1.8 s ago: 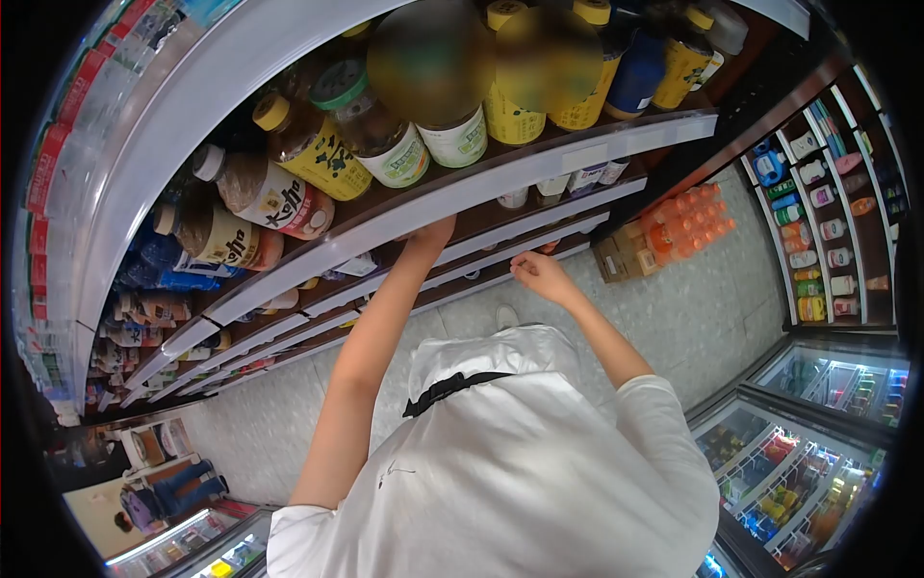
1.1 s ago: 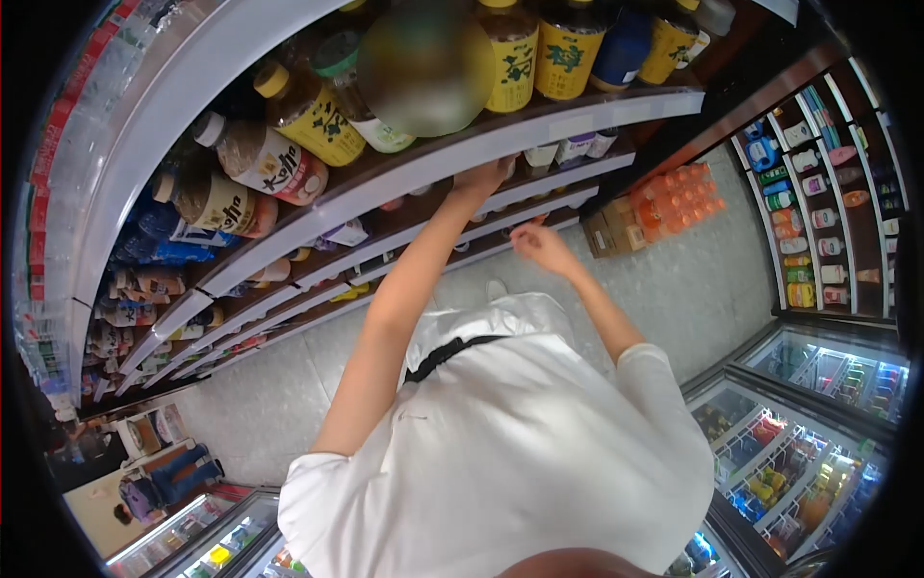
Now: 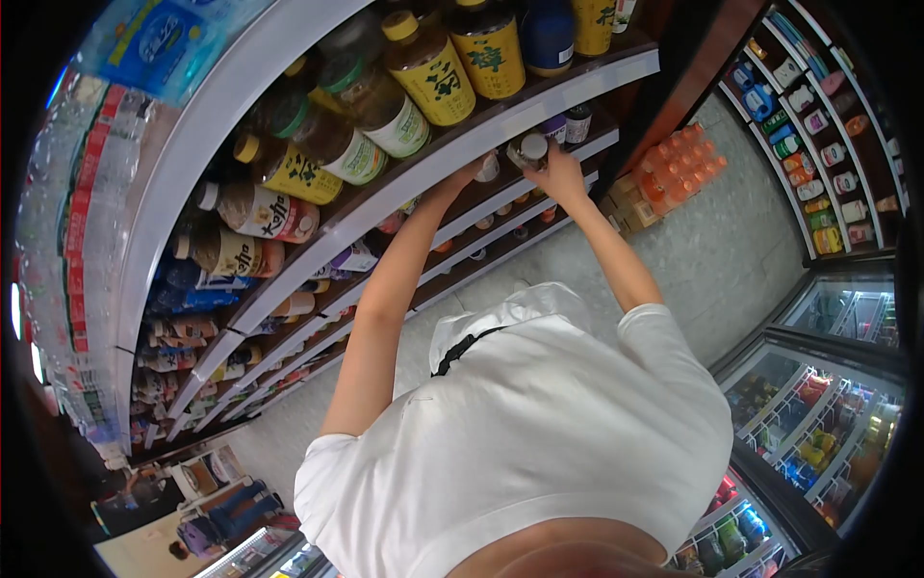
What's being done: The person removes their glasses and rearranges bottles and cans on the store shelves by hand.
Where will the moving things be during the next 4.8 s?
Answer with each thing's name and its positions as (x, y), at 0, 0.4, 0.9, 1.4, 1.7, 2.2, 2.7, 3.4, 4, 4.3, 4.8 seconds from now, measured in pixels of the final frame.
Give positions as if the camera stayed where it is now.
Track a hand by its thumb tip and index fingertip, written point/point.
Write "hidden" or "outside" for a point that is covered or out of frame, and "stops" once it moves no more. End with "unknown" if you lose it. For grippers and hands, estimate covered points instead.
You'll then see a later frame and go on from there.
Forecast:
white-capped tea bottle: (530, 150) (488, 182) (471, 175) hidden hidden hidden hidden hidden hidden hidden hidden
purple-label bottle: (553, 130) (553, 130) (553, 130) (556, 134) (550, 140) (525, 146) (528, 143) (537, 138) stops
dark bottle with white label: (577, 124) (577, 124) (577, 124) (580, 124) (574, 125) (548, 137) (552, 134) (596, 113) stops
left hand: (491, 149)/(484, 135) (468, 148)/(458, 134) (460, 166)/(452, 154) (555, 136)/(541, 105) (553, 140)/(540, 105) (520, 146)/(510, 113) (531, 144)/(520, 111) (550, 124)/(539, 93) (565, 112)/(552, 82) (571, 119)/(556, 89) (571, 105)/(560, 76)
right hand: (525, 168)/(545, 144) (495, 199)/(499, 168) (464, 183)/(479, 164) (582, 122)/(594, 114) (565, 106)/(587, 86) (536, 120)/(548, 102) (547, 111)/(558, 93) (567, 110)/(569, 90) (588, 119)/(590, 94) (587, 119)/(590, 94) (599, 117)/(597, 94)

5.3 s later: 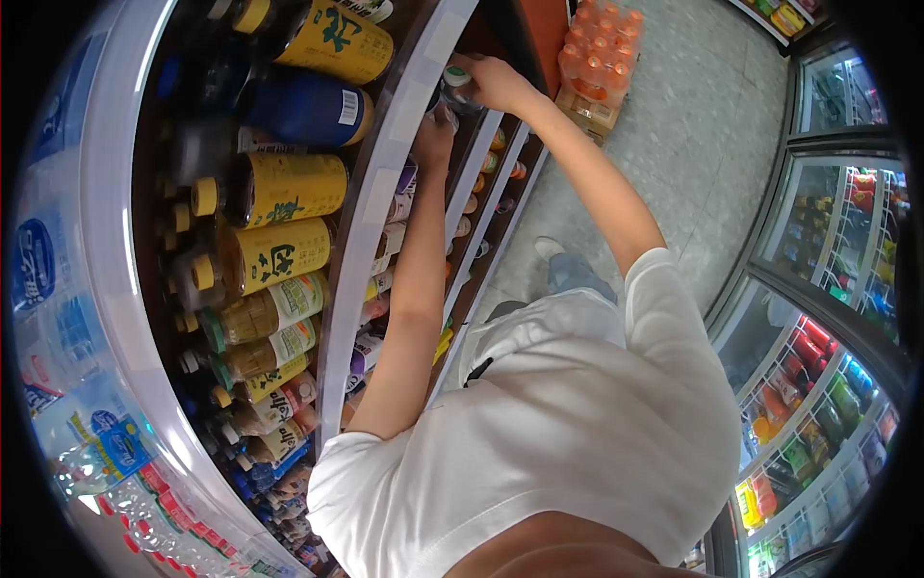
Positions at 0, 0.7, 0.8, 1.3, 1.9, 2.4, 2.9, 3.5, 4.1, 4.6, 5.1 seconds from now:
green-capped dark bottle: (459, 87) (474, 108) (469, 111) hidden hidden hidden hidden hidden hidden hidden hidden
left hand: (445, 106)/(412, 92) (462, 150)/(445, 134) (459, 177)/(440, 157) (480, 369)/(480, 367) (540, 432)/(546, 431) (510, 456)/(514, 457) (393, 541)/(394, 543) (374, 567)/(376, 571) (378, 523)/(371, 524) (439, 520)/(434, 526) (443, 559)/(433, 549)
right hand: (461, 92)/(445, 66) (455, 108)/(449, 76) (455, 107)/(452, 74) (520, 285)/(517, 281) (513, 335)/(515, 331) (465, 409)/(464, 400) (438, 416)/(438, 409) (417, 441)/(417, 436) (440, 492)/(440, 485) (451, 505)/(451, 498) (492, 493)/(491, 487)

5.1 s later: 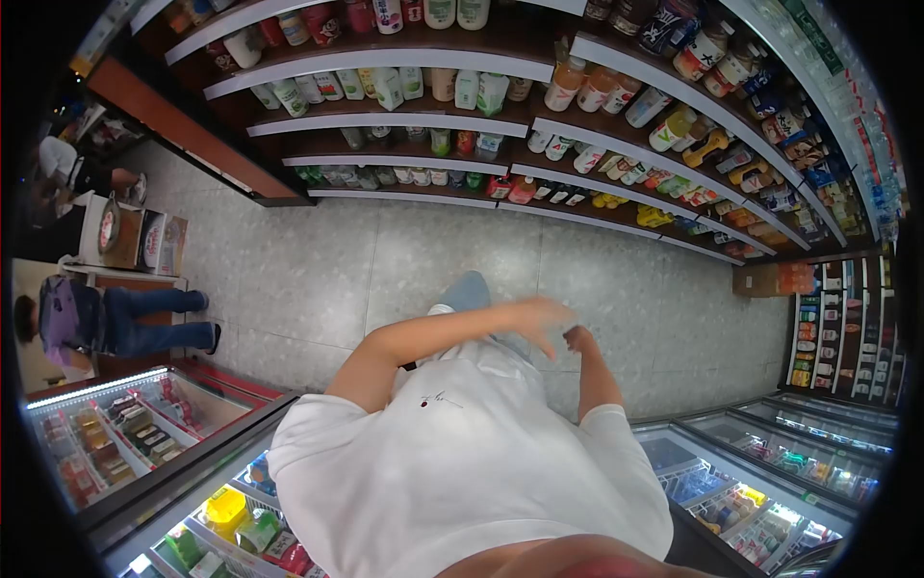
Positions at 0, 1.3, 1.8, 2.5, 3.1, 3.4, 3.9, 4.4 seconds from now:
left hand: (550, 355)/(574, 315) (177, 188)/(230, 178) (430, 59)/(488, 23) (406, 56)/(424, 57) outside/(537, 26) outside/(523, 31) (543, 106)/(560, 154) (556, 110)/(570, 155)
right hand: (565, 348)/(567, 341) (387, 147)/(385, 140) (389, 129)/(388, 124) (350, 87)/(351, 84) (343, 122)/(342, 121) (340, 134)/(338, 132) (442, 28)/(452, 31) (465, 17)/(491, 12)

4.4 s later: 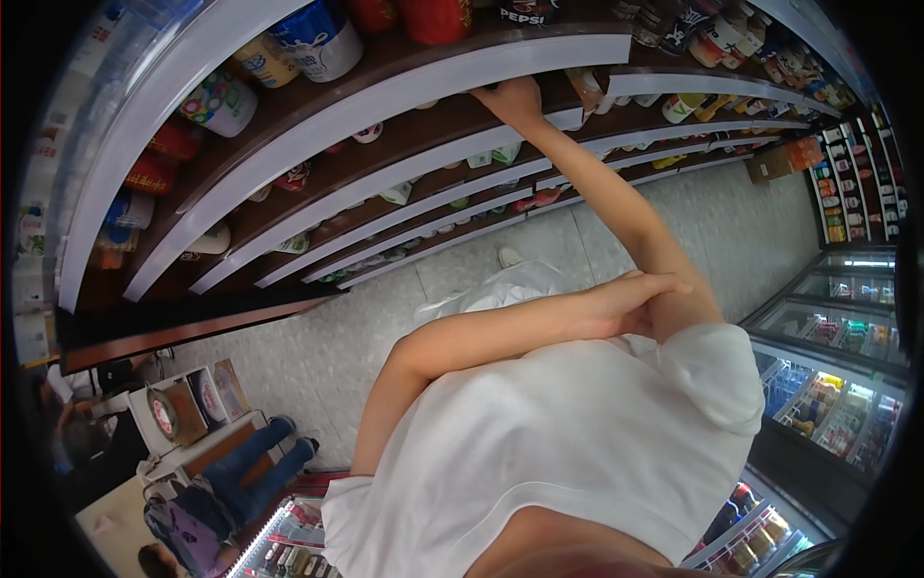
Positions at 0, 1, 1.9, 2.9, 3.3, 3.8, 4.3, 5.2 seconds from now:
cream bottle with green logo: (426, 104) (426, 104) (426, 104) (426, 104) (426, 104) (426, 104) (451, 71) hidden
left hand: (687, 284)/(685, 292) (440, 250)/(425, 245) (445, 269)/(423, 267) (389, 294)/(377, 281) (363, 308)/(354, 297) (362, 305)/(353, 297) (381, 303)/(372, 298) (403, 268)/(390, 261)
right hand: (462, 88)/(484, 65) (523, 75)/(526, 69) (468, 82)/(465, 70) (523, 69)/(542, 46) (551, 66)/(566, 53) (445, 96)/(467, 61) (442, 78)/(462, 32) (385, 98)/(391, 67)

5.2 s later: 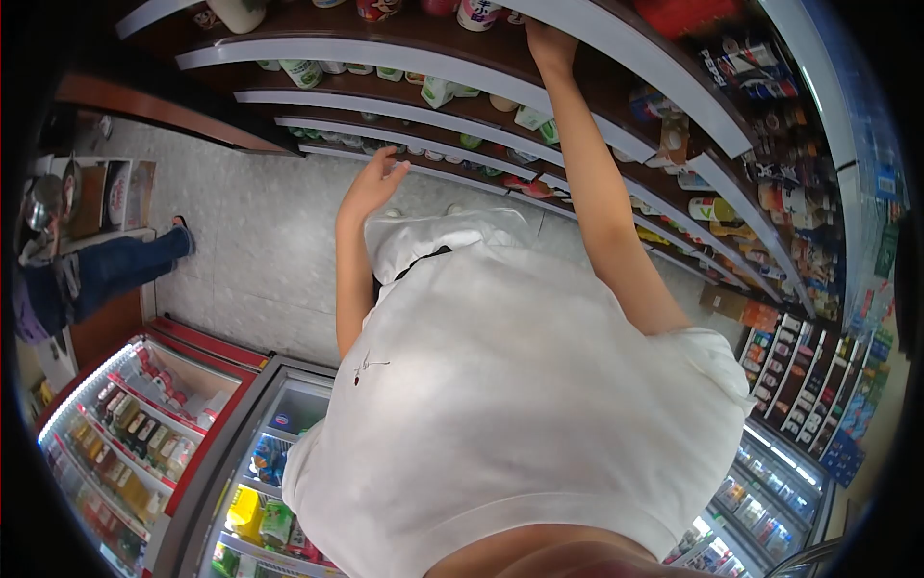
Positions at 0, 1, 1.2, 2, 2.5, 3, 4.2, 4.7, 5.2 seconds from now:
left hand: (405, 164)/(391, 149) (466, 17)/(460, 3) (496, 23)/(479, 6) (568, 20)/(564, 6) (563, 10)/outside (580, 57)/(575, 27) (533, 49)/(529, 36) (397, 16)/(394, 6) (346, 13)/outside
right hand: (513, 12)/outside (576, 85)/(586, 83) (559, 113)/(567, 107) (527, 154)/(525, 146) (547, 137)/(547, 130) (580, 117)/(576, 109) (798, 410)/(834, 378) (473, 45)/(487, 32) outside

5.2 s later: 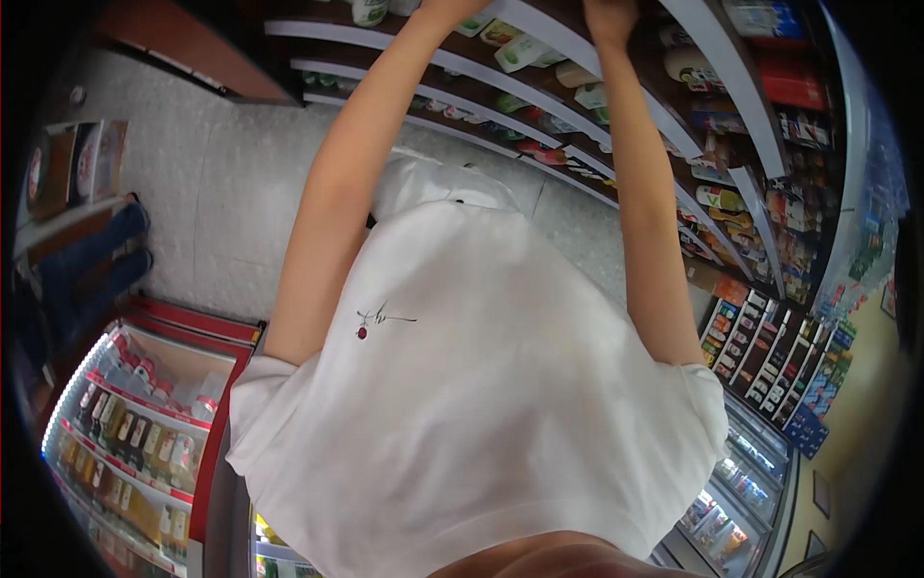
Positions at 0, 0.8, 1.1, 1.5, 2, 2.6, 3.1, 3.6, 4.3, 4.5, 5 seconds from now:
yellow and blue can: hidden outside (630, 8) (657, 46) (671, 59) (671, 59) (671, 59) (671, 59) hidden hidden hidden
dark pink bottle: hidden hidden hidden hidden hidden hidden hidden outside (638, 43) (642, 45) (648, 51)
beige can with blue logo: outside outside outside outside outside outside outside outside outside outside (606, 15)
left hand: outside outside outside outside outside (620, 5)/outside outside outside outside (584, 1)/outside (634, 28)/outside
right hand: outside outside outside (637, 36)/(674, 48) (668, 115)/(677, 117) (636, 133)/(641, 129) outside outside (627, 38)/(667, 48) (629, 41)/(666, 48) (638, 48)/(673, 55)

